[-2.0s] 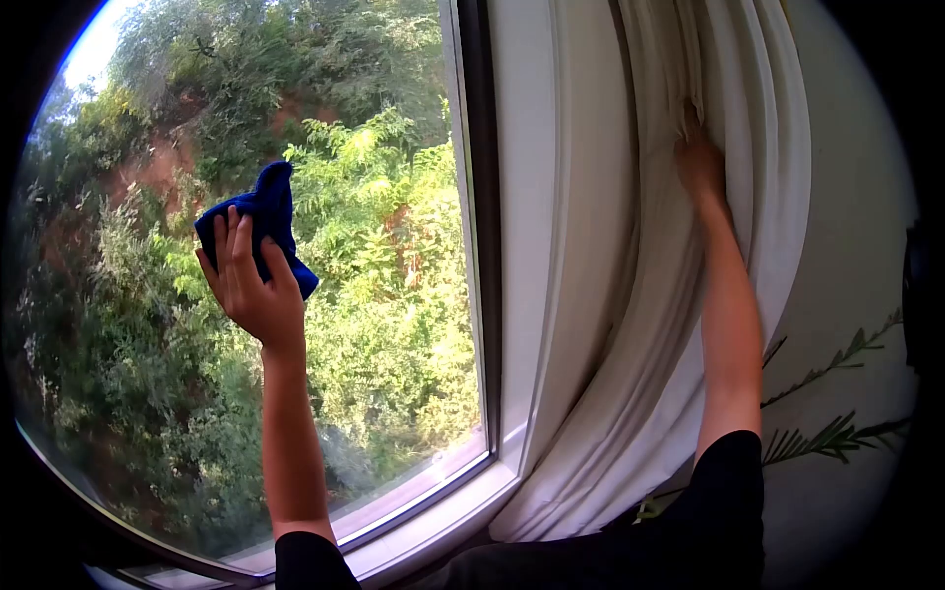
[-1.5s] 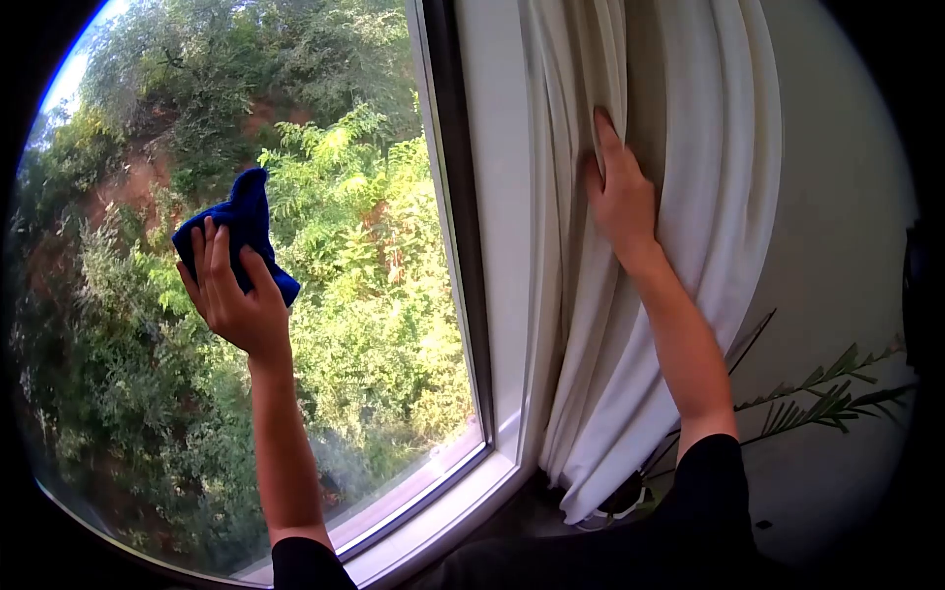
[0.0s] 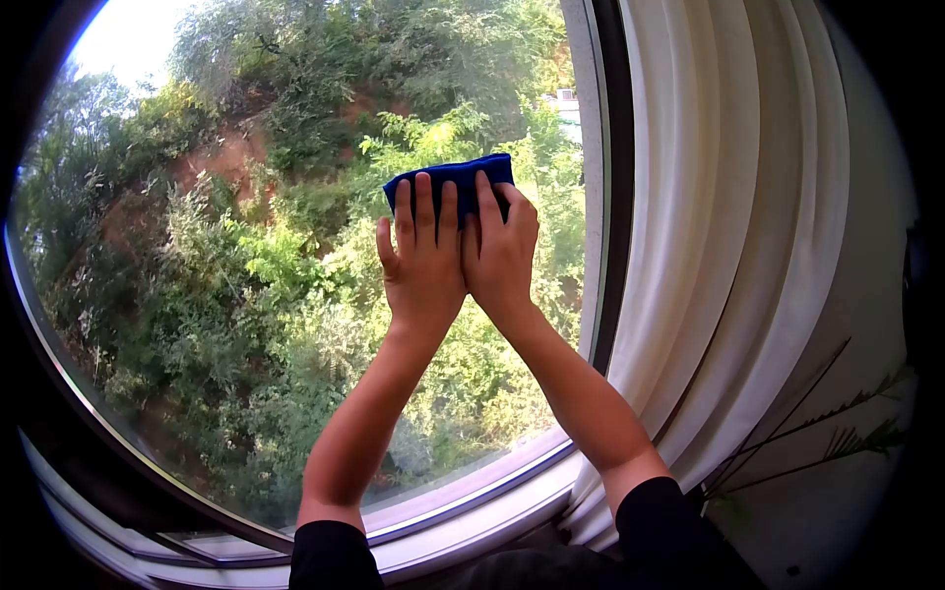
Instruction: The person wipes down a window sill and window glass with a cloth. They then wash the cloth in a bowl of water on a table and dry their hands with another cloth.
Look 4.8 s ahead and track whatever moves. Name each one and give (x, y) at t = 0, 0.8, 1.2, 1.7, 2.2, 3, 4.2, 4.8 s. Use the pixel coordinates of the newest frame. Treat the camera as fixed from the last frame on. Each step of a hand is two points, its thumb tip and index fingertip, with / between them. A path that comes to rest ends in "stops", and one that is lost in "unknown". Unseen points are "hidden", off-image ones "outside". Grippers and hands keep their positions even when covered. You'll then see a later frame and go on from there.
blue cloth: (450, 199) (413, 199) (434, 185) (498, 167) (564, 148) (579, 204) (628, 147) (626, 136)
left hand: (455, 232)/(442, 187) (401, 212)/(379, 170) (428, 201)/(408, 158) (498, 178)/(482, 135) (563, 155)/(557, 113) (574, 217)/(569, 180) (623, 160)/(619, 138) (628, 136)/(619, 110)
right hand: (475, 216)/(488, 175) (412, 204)/(412, 155) (438, 198)/(437, 149) (511, 166)/(512, 123) (573, 144)/(577, 108) (579, 209)/(591, 171) (628, 139)/(624, 113) (633, 123)/(630, 106)

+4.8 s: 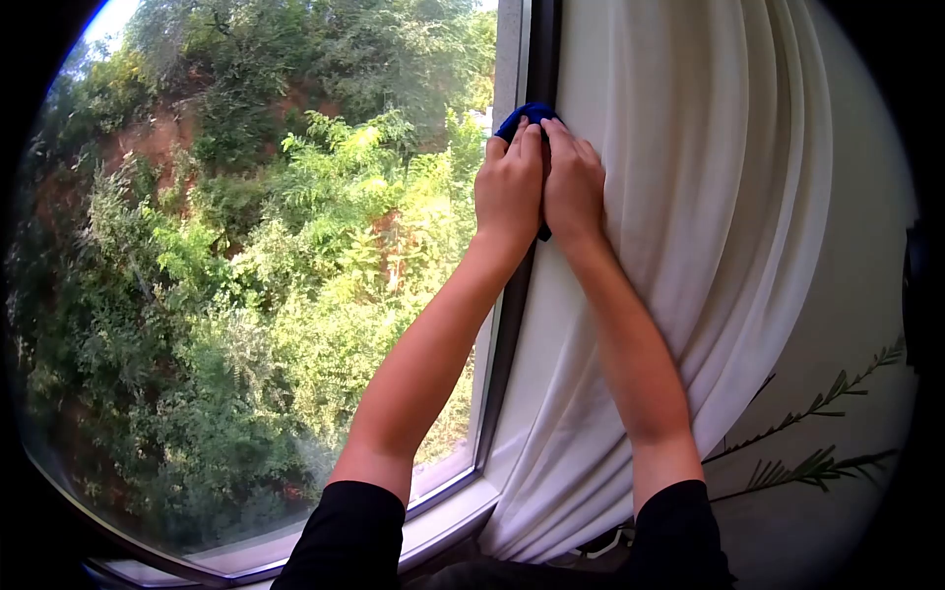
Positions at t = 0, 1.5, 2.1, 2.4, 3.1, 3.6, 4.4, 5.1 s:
blue cloth: (537, 155) (530, 198) (524, 251) (520, 269) (509, 323) (501, 331) (443, 262) (462, 161)
left hand: (539, 155)/(534, 124) (545, 243)/(534, 203) (531, 290)/(526, 246) (523, 302)/(520, 261) (511, 349)/(511, 314) (472, 357)/(478, 318) (441, 285)/(440, 255) (448, 176)/(452, 134)
right hand: (548, 140)/(548, 121) (514, 215)/(527, 183) (511, 276)/(522, 240) (505, 294)/(518, 259) (496, 343)/(507, 313) (506, 340)/(507, 314) (444, 275)/(462, 235) (458, 158)/(488, 120)

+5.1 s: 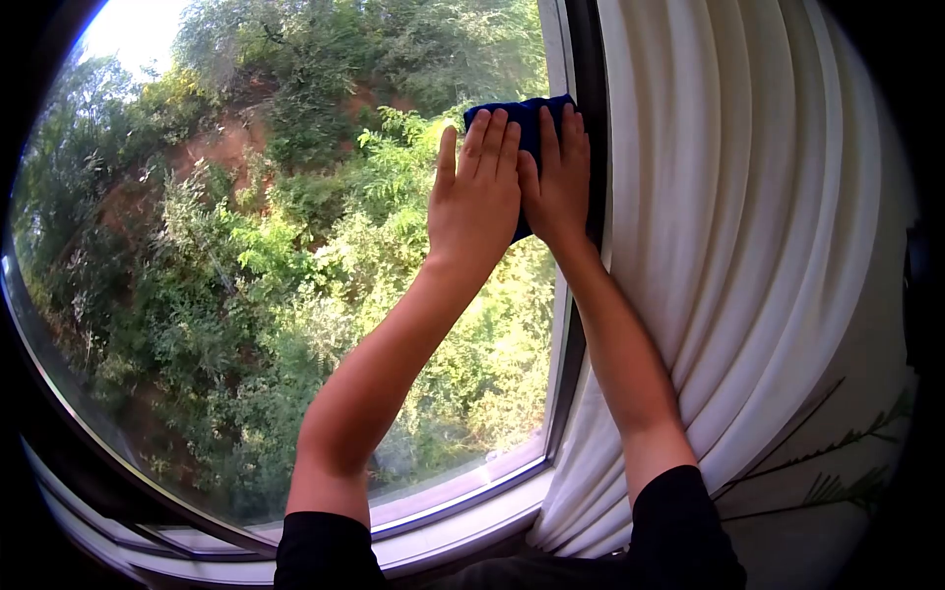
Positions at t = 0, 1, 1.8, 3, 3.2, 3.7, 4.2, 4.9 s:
blue cloth: (523, 156) (441, 170) (404, 280) (303, 298) (265, 264) (251, 252) (269, 307) (287, 367)
left hand: (510, 172)/(509, 130) (417, 181)/(415, 134) (386, 303)/(377, 267) (292, 311)/(265, 268) (254, 270)/(228, 226) unknown
right hand: (519, 153)/(545, 113) (428, 159)/(448, 111) (392, 282)/(405, 235) (308, 310)/(310, 257) (272, 275)/(270, 216) (257, 260)/(254, 200) (277, 318)/(275, 268) (289, 376)/(292, 337)

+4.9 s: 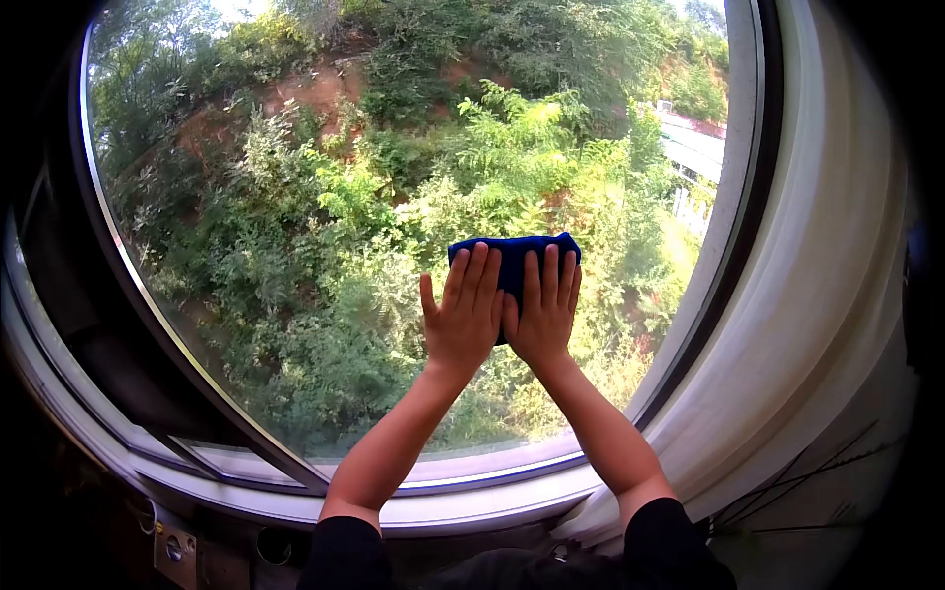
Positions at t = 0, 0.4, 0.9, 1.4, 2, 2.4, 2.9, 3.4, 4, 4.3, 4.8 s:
blue cloth: (512, 282) (473, 196) (458, 181) (453, 315) (400, 242) (363, 139) (376, 257) (369, 300) (289, 237) (319, 302) (341, 337)
left hand: (496, 292)/(488, 253) (455, 197)/(439, 148) (433, 181)/(416, 131) (440, 324)/(422, 289) (385, 246)/(367, 199) (343, 137)/(326, 87) (361, 264)/(340, 219) (353, 306)/(337, 267) (280, 240)/(259, 197) (308, 308)/(289, 269) (329, 340)/(312, 307)
right hand: (508, 292)/(530, 253) (475, 202)/(494, 149) (456, 189)/(476, 131) (452, 325)/(463, 286) (400, 249)/(418, 197) (361, 138)/(380, 77) (376, 268)/(389, 218) (365, 309)/(375, 266) (288, 243)/(293, 192) (319, 311)/(327, 271) (338, 346)/(345, 310)

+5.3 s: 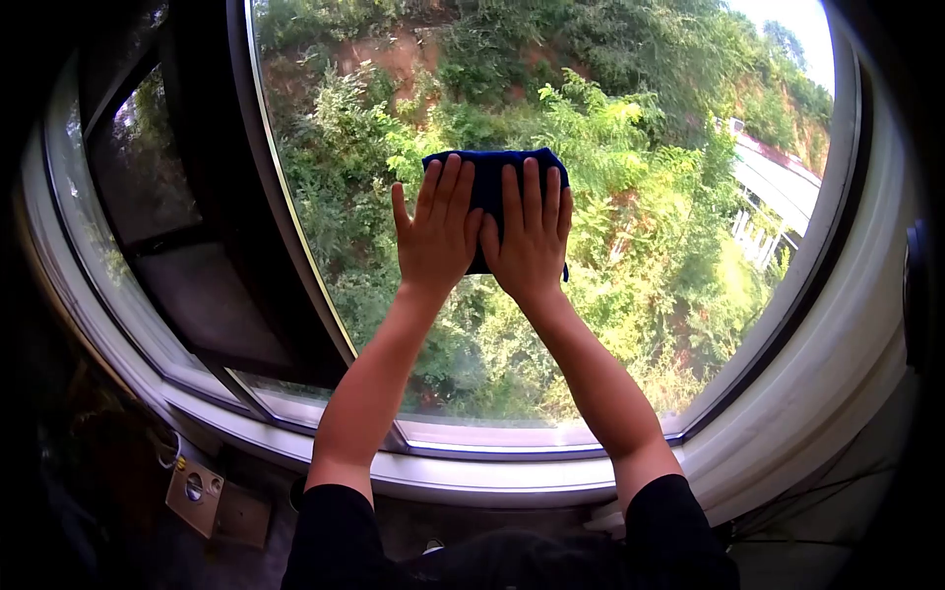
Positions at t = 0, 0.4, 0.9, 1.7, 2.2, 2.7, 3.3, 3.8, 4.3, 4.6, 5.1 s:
blue cloth: (495, 208) (456, 178) (430, 283) (354, 194) (357, 244) (355, 277) (318, 218) (245, 206) (260, 232) (283, 271) (311, 324)
left hand: (474, 208)/(464, 166) (440, 178)/(427, 134) (415, 289)/(407, 255) (342, 199)/(330, 161) (347, 251)/(330, 214) (345, 282)/(329, 248) (314, 223)/(298, 187) (242, 222)/(225, 192) (258, 245)/(249, 220) (279, 288)/(271, 265) (302, 337)/(297, 314)
right hand: (492, 216)/(511, 169) (455, 182)/(474, 135) (425, 294)/(443, 260) (349, 202)/(362, 156) (355, 256)/(364, 216) (351, 286)/(359, 251) (324, 223)/(319, 192) (261, 211)/(247, 186) (272, 236)/(257, 214) (294, 281)/(280, 261) (315, 335)/(307, 316)

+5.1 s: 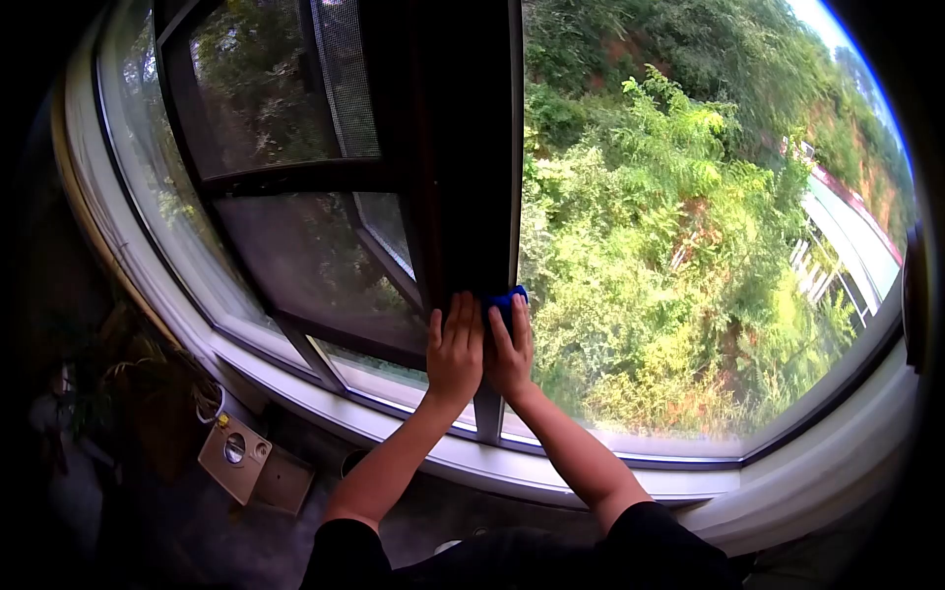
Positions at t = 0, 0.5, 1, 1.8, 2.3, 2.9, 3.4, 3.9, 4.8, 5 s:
blue cloth: (490, 317) (485, 271) (397, 155) (427, 301) (440, 363) (472, 393) (495, 188) (492, 197) (497, 304) (501, 305)
left hand: (477, 331)/(474, 303) (473, 286)/(469, 246) (392, 176)/(376, 134) (427, 315)/(416, 284) (440, 375)/(430, 348) (465, 397)/(462, 375) (472, 210)/(482, 179) (480, 230)/(471, 186) (515, 335)/(497, 294) (511, 339)/(495, 297)
right hand: (488, 329)/(490, 308) (494, 280)/(494, 251) (413, 173)/(407, 123) (438, 315)/(433, 288) (446, 375)/(447, 351) (481, 393)/(483, 370) (525, 201)/(524, 162) (498, 222)/(501, 181) (502, 320)/(503, 287) (504, 325)/(503, 291)

